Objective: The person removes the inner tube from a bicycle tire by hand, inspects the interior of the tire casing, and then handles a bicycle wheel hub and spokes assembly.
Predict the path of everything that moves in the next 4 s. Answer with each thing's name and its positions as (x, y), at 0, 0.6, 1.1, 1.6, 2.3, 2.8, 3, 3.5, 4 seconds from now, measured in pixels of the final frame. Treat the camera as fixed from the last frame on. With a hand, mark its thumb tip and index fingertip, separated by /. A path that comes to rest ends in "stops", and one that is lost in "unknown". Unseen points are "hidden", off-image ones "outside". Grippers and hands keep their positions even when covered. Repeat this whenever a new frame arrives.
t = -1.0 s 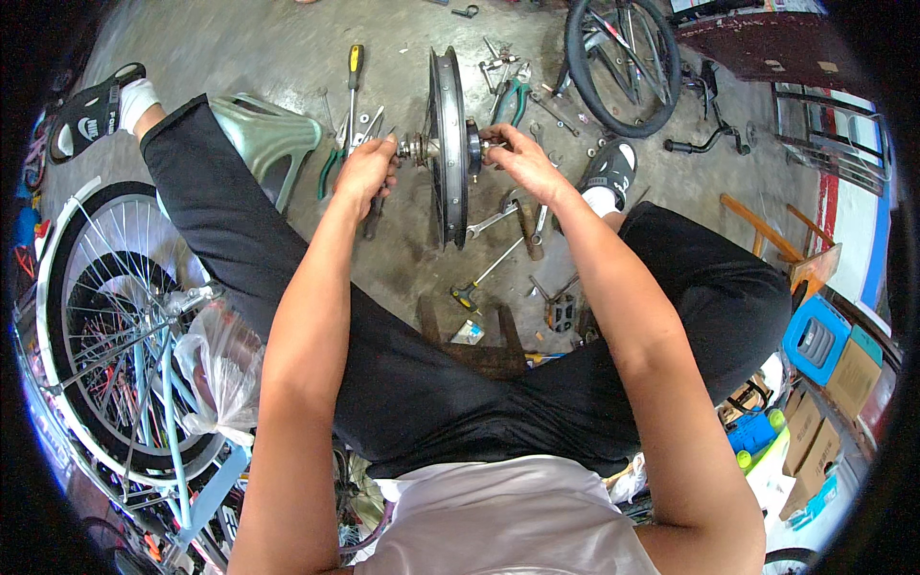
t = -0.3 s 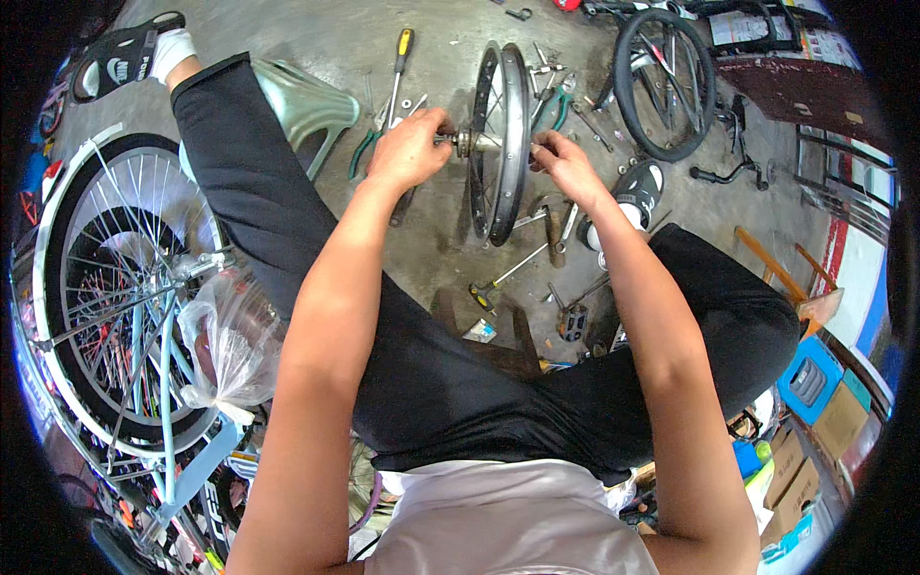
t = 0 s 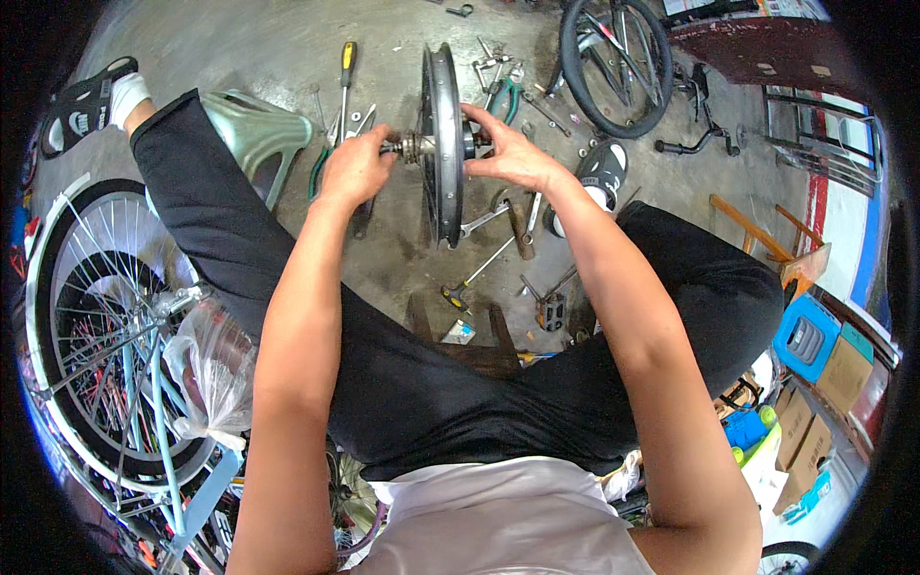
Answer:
left hand: (391, 158)/(387, 138) (381, 152)/(377, 137) (380, 152)/(377, 140) (379, 151)/(378, 139) (380, 149)/(377, 138) (384, 137)/(375, 138) (389, 134)/(377, 143) (399, 134)/(399, 152) (390, 124)/(394, 152)
right hand: (463, 168)/(460, 110) (481, 153)/(474, 124) (462, 172)/(466, 114) (470, 171)/(468, 120) (479, 159)/(478, 147) (488, 139)/(484, 151) (488, 138)/(484, 152) (489, 136)/(485, 151) (490, 136)/(485, 144)

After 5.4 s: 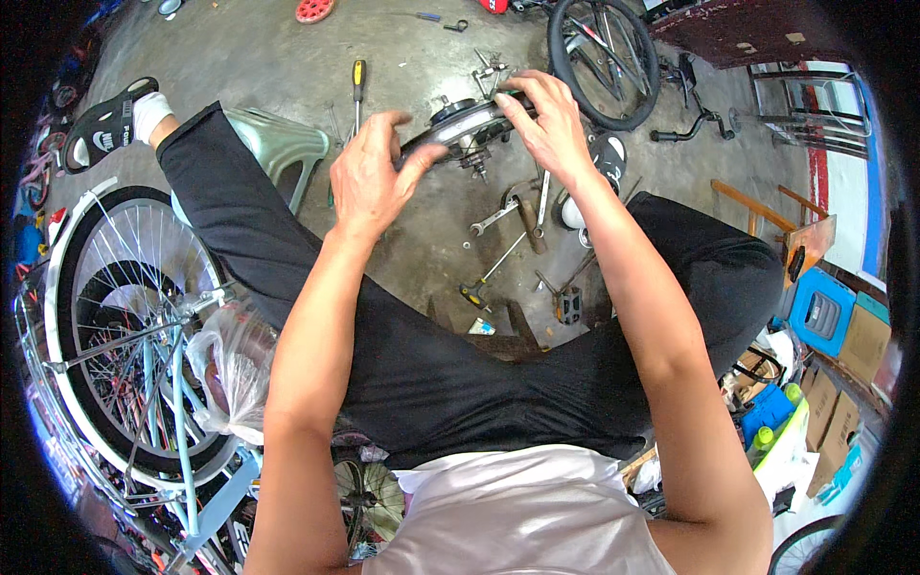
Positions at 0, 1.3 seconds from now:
left hand: (442, 150)/(412, 137) (352, 170)/(331, 171)
right hand: (500, 105)/(512, 84) (469, 96)/(470, 70)

